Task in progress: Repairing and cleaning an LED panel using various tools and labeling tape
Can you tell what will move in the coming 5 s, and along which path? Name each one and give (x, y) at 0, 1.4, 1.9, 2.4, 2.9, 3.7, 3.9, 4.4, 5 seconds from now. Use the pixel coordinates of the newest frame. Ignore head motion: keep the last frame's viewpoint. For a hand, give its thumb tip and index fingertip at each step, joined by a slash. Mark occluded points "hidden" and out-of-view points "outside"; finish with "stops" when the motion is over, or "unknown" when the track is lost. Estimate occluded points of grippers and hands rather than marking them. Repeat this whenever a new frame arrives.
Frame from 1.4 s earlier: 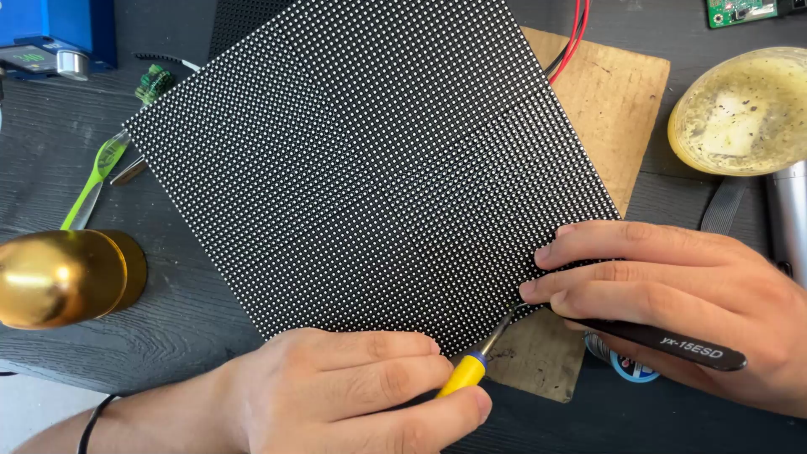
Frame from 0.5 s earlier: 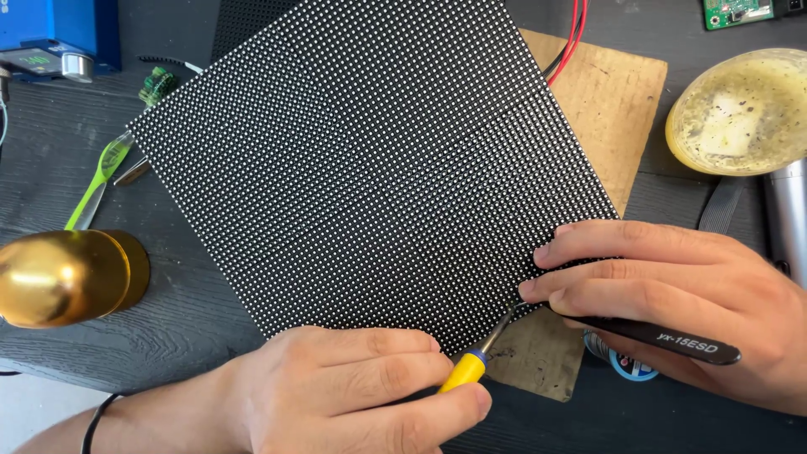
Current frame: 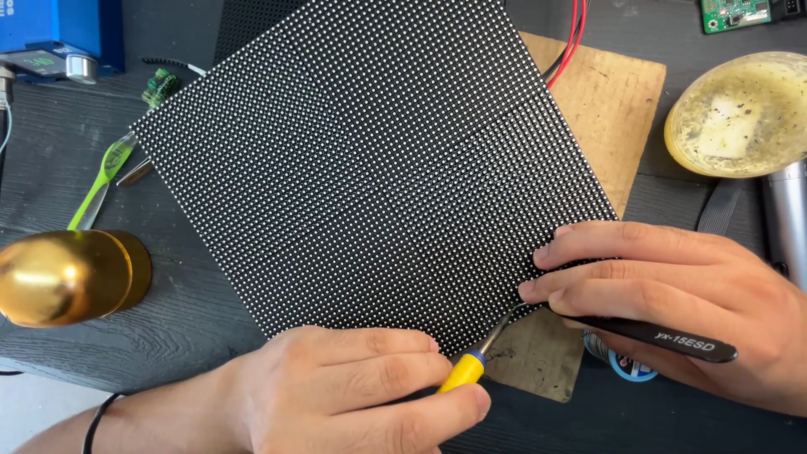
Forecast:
blue and yellow soldering iron: (463, 373) outside outside hidden (323, 310) (385, 278) (393, 287) (404, 283) (410, 280)
black tweezers: (633, 328) (720, 425) (674, 353) (644, 344) (644, 355) (616, 373) stops
blue solder wire spool: (624, 362) (637, 419) (626, 371) (623, 342) (606, 355) (597, 365) stops
right hand: (586, 333)/(550, 304) (719, 415)/(659, 412) (661, 386)/(657, 355) (637, 394)/(613, 330) (580, 384)/(619, 328) (597, 395)/(614, 330) (600, 393)/(616, 333) (598, 387)/(619, 330) (599, 386)/(618, 330)

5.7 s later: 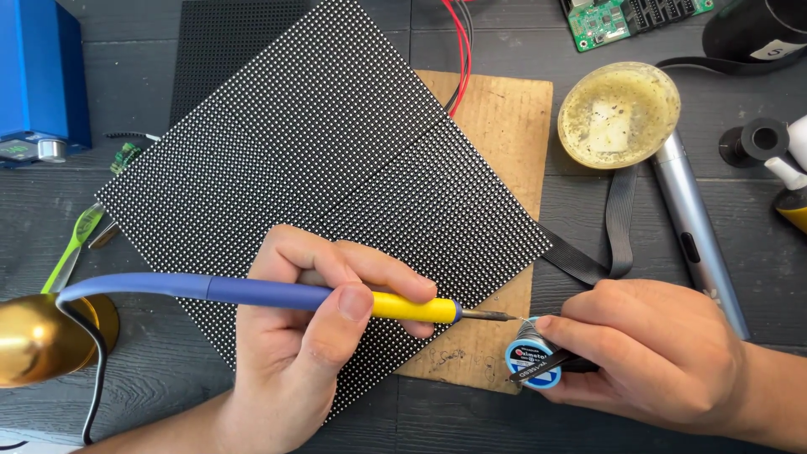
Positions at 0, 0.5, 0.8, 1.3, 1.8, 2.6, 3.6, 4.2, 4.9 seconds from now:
blue and yellow soldering iron: (322, 298) (321, 297) (321, 296) (302, 304) (353, 412) (418, 408) (436, 399) (435, 394) (434, 392)
black tweezers: (546, 364) (547, 365) (549, 365) (536, 354) (580, 365) (549, 280) (534, 293) (539, 294) (531, 291)
blue solder wire spool: (533, 356) (534, 356) (535, 357) (530, 358) (551, 367) stops
left hand: (360, 288)/(348, 292) (359, 285)/(354, 288) (358, 286)/(353, 289) (344, 294)/(332, 292) outside/(378, 402) (424, 403)/(429, 414) (420, 426)/(446, 409) (415, 415)/(446, 405) (414, 410)/(446, 398)
right hand: (541, 376)/(546, 325) (537, 375)/(546, 323) (537, 376)/(547, 325) (529, 378)/(536, 322) (551, 430)/(553, 329) (509, 279)/(470, 276) (507, 310)/(473, 293) (517, 310)/(481, 301) (506, 313)/(480, 298)

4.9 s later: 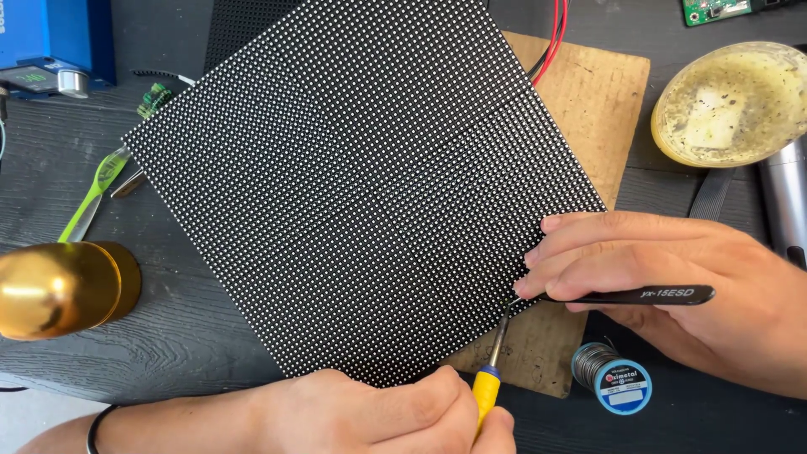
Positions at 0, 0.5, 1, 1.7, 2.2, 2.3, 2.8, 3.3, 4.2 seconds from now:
blue and yellow soldering iron: (484, 396) (486, 396) (486, 396) (484, 398) (483, 397) (484, 397) (481, 398) (425, 416) (355, 400)
left hand: (459, 412)/(498, 404) (471, 419)/(501, 405) (463, 420)/(501, 407) (464, 417)/(498, 408) (471, 416)/(496, 408) (477, 409)/(498, 408) (481, 409)/(492, 408) (429, 446)/(391, 441) (393, 399)/(381, 381)

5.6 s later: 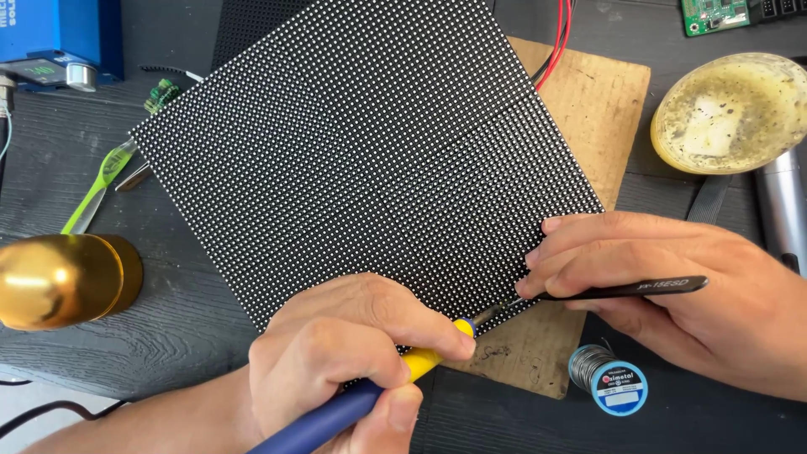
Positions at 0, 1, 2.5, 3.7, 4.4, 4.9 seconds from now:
blue and yellow soldering iron: (376, 388) (372, 392) outside outside outside outside
black tweezers: (612, 290) (612, 287) (689, 198) (638, 242) (655, 268) (655, 268)
left hand: (412, 391)/(399, 368) (407, 393)/(395, 373) outside outside outside (667, 423)/(731, 423)
right hand: (594, 303)/(552, 290) (595, 301)/(554, 289) (689, 277)/(702, 239) (655, 337)/(643, 290) unknown

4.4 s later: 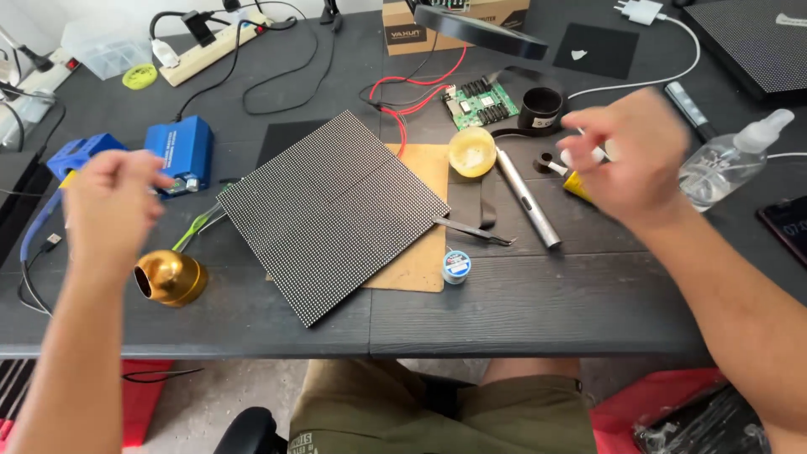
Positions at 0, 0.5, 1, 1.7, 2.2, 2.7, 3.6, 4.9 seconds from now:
clear spray bottle: (729, 161) (729, 161) (732, 164) (730, 163) (714, 151) (659, 139) (459, 202) (447, 236)
purple and white toothbrush: hidden (650, 174) (650, 174) (663, 171) (576, 118) (386, 127) (330, 141) (339, 168)
left hand: (148, 157)/(161, 168) (448, 242)/(468, 233) (509, 228)/(495, 225) (635, 168)/(625, 168) (521, 131)/(518, 124) (373, 146)/(372, 134) (338, 133)/(311, 143) (353, 173)/(323, 168)
right hand: (575, 137)/(570, 122) (794, 87)/outside (782, 105)/(768, 88) (754, 108)/(775, 77) (716, 107)/(732, 80) (639, 135)/(705, 67) (451, 214)/(410, 181) (433, 246)/(403, 239)

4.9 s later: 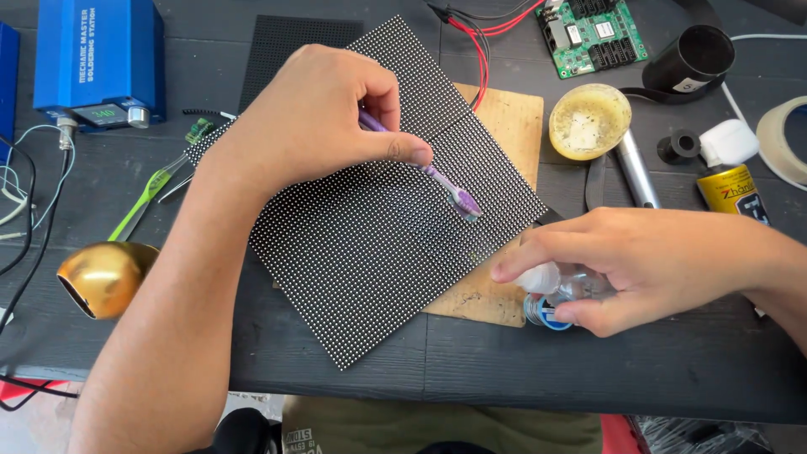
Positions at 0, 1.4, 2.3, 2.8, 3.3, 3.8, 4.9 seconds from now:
clear spray bottle: (567, 282) (564, 239) stops
purple and white toothbrush: (422, 164) (441, 205) (416, 193) (445, 218) (448, 225) (446, 211) (430, 226)
left hand: (433, 163)/(382, 147) (450, 201)/(404, 178) (427, 189)/(378, 165) (458, 217)/(412, 184) (460, 228)/(417, 195) (460, 211)/(413, 182) (444, 217)/(396, 184)
right hand: (560, 312)/(504, 282) (553, 270)/(499, 213) (548, 270)/(495, 215) (548, 272)/(495, 217) (550, 272)/(499, 216) (548, 272)/(495, 217) (548, 272)/(490, 218)

